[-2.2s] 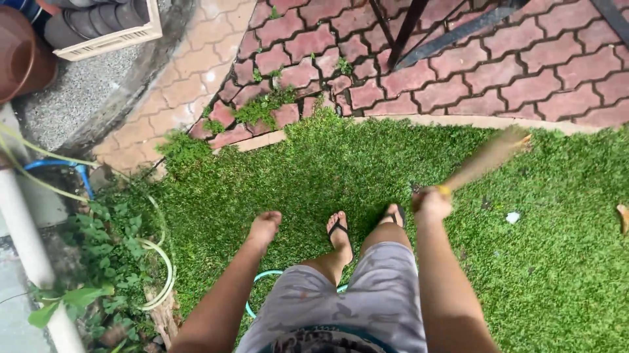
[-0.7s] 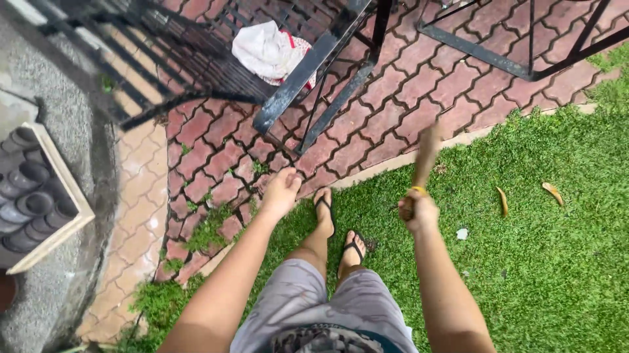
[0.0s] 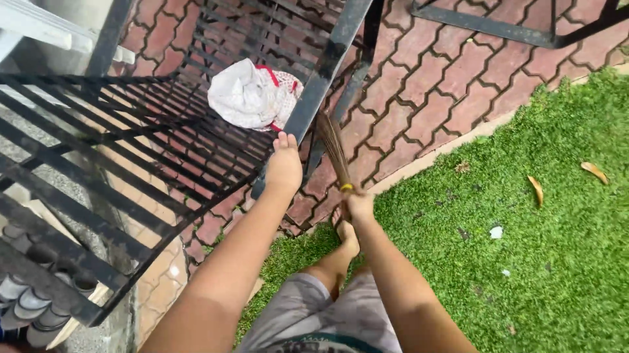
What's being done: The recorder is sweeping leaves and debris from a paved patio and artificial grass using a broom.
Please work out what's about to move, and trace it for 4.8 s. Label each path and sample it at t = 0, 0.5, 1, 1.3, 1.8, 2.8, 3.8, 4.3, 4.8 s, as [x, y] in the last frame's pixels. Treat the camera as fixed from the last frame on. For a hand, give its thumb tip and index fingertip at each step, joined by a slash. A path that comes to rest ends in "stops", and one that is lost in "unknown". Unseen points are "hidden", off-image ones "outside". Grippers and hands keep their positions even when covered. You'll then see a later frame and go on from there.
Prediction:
stick broom with yellow band: [337, 162] [412, 153] [369, 157] [395, 138] [400, 116] [616, 62] [563, 90] [425, 26] outside
left hand: [290, 154]/[289, 133] [287, 151]/[286, 134] [290, 146]/[288, 140] [286, 148]/[285, 140] [329, 105]/[317, 90] [346, 46]/[342, 18] [357, 80]/[334, 52] [339, 55]/[319, 42] [342, 19]/[328, 23]
right hand: [340, 196]/[345, 184] [358, 185]/[370, 181] [369, 195]/[373, 189] [361, 167]/[368, 163] [388, 144]/[388, 143] [541, 81]/[547, 81] [517, 116]/[529, 117] [451, 60]/[448, 54] outside

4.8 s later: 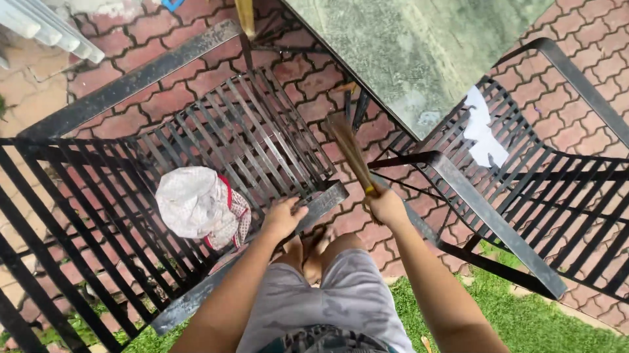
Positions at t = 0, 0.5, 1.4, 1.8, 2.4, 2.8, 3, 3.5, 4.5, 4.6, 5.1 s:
stick broom with yellow band: [356, 162] [312, 93] [332, 72] [334, 78] [326, 66] [329, 78] [331, 90] [334, 105] [349, 149] [343, 131] [335, 133]
crumpled white paper scrap: hidden hidden hidden [304, 92] [304, 92] [304, 92] [304, 92] [304, 92] [304, 92] [304, 92] [318, 140]
left hand: [306, 210]/[297, 199] [259, 159]/[240, 142] [271, 157]/[240, 135] [271, 153]/[241, 132] [270, 153]/[240, 131] [270, 155]/[240, 133] [270, 153]/[240, 131] [272, 155]/[242, 134] [271, 154]/[242, 132] [270, 153]/[240, 132] [318, 175]/[305, 170]
right hand: [365, 201]/[370, 189] [325, 119]/[329, 113] [335, 97]/[340, 93] [343, 109]/[351, 103] [332, 92]/[339, 87] [340, 107]/[345, 100] [339, 107]/[346, 112] [348, 122]/[352, 122] [367, 173]/[372, 166] [362, 161]/[366, 143] [355, 156]/[355, 143]

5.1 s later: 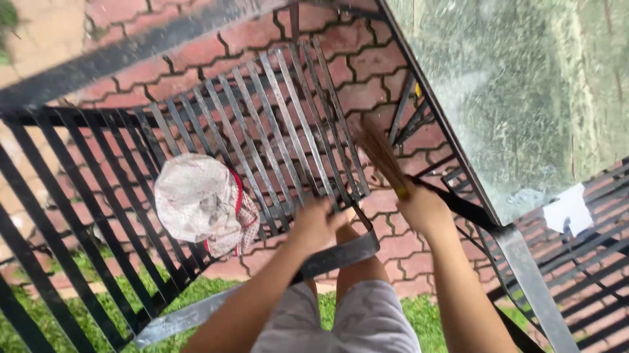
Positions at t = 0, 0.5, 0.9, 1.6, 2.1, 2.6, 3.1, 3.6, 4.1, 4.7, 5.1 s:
stick broom with yellow band: [383, 160] [396, 203] [398, 215] [397, 216] [408, 289] [371, 312] [360, 301] [376, 312] [406, 323] outside outside
crumpled white paper scrap: [358, 141] [359, 203] [427, 287] stops
left hand: [347, 218]/[333, 200] [369, 247]/[355, 230] [368, 249]/[351, 235] [365, 249]/[348, 238] [364, 248]/[353, 235] [370, 255]/[378, 239] [374, 279]/[379, 242] [370, 282]/[389, 256] [392, 321]/[412, 303] [412, 345]/[422, 324] [430, 338]/[439, 316]
right hand: [400, 198]/[404, 179] [419, 238]/[419, 229] [412, 267]/[414, 255] [391, 259]/[391, 257] [391, 322]/[398, 311] [362, 352]/[359, 342] [336, 333]/[335, 328] [358, 340]/[359, 336] [387, 352]/[388, 345] outside outside

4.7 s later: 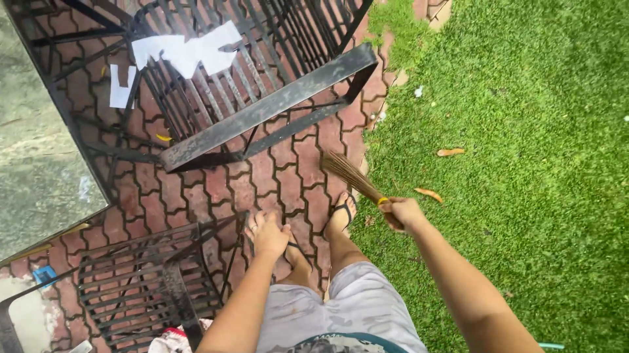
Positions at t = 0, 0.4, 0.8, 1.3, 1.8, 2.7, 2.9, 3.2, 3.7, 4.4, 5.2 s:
stick broom with yellow band: [360, 183] [367, 174] [268, 226] [170, 134] outside outside outside outside outside [147, 56] [137, 121]
large jagged white paper cutout: [189, 51] [189, 51] [189, 51] [189, 51] [189, 51] outside [145, 15] [152, 26] [174, 21] stops
left hand: [288, 229]/[275, 213] [278, 214]/[263, 202] [216, 210]/[202, 201] [85, 193]/[77, 189] [154, 186]/[149, 184] [204, 128]/[193, 127] [208, 124]/[192, 120] [208, 113]/[191, 110] [196, 125]/[180, 124] [128, 141]/[100, 140] [68, 100]/[41, 83]
right hand: [384, 203]/[383, 201] [380, 204]/[379, 202] [326, 243]/[316, 223] [267, 194]/[264, 149] [252, 47]/[251, 11] [276, 19]/outside [292, 12]/outside [265, 9]/outside [225, 22]/outside [206, 70]/[208, 59] [140, 124]/[144, 131]

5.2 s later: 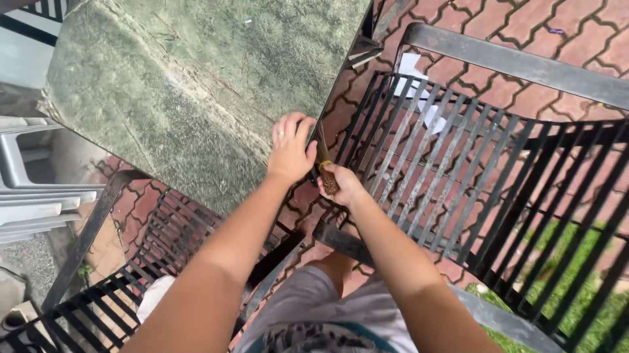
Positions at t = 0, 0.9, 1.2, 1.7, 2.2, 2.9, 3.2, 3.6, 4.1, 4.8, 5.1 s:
stick broom with yellow band: [324, 162] [337, 110] [328, 125] [328, 145] [325, 154] [298, 224] [331, 292] [373, 338] [367, 259] [374, 286] [375, 294]
left hand: [313, 145]/[311, 121] [310, 141]/[308, 122] [309, 142]/[308, 122] [311, 143]/[310, 124] [309, 141]/[309, 121] [306, 174]/[298, 151] [315, 266]/[309, 246] [355, 268]/[359, 245] [340, 257]/[356, 249] stops
right hand: [325, 167]/[321, 171] [324, 135]/[333, 134] [317, 133]/[326, 131] [297, 171]/[314, 163] [306, 170]/[302, 164] [292, 262]/[302, 253] [346, 347]/[349, 319] outside [362, 294]/[376, 279] [361, 323]/[380, 318] [362, 334]/[381, 329]

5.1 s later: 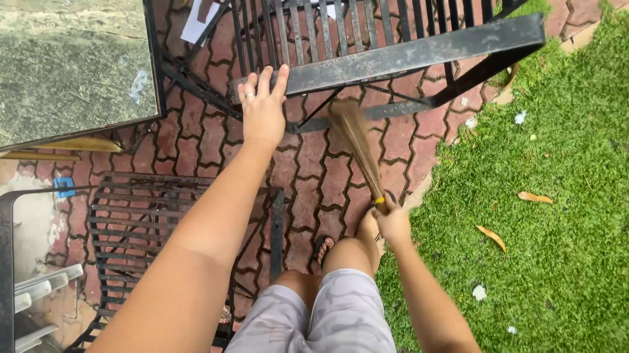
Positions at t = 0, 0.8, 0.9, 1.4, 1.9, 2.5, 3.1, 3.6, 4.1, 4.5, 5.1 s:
stick broom with yellow band: [363, 157] [370, 125] [353, 132] [378, 129] [353, 138] [390, 96] [403, 164] [473, 239] [514, 321] outside [599, 235]
left hand: [279, 97]/[286, 67] [273, 99]/[285, 64] [274, 102]/[289, 65] [274, 109]/[291, 69] [277, 107]/[291, 68] [281, 100]/[290, 71] [282, 102]/[287, 70] [387, 216]/[392, 185] [465, 212]/[473, 192] [524, 204]/[531, 195] [518, 136]/[520, 126]
right hand: [375, 204]/[392, 189] [363, 168]/[373, 153] [359, 175]/[367, 152] [368, 169]/[380, 157] [370, 177]/[377, 156] [368, 121]/[385, 108] [417, 228]/[426, 211] [487, 283]/[486, 279] [497, 322]/[490, 320] [548, 272]/[554, 266] [530, 285]/[538, 282]

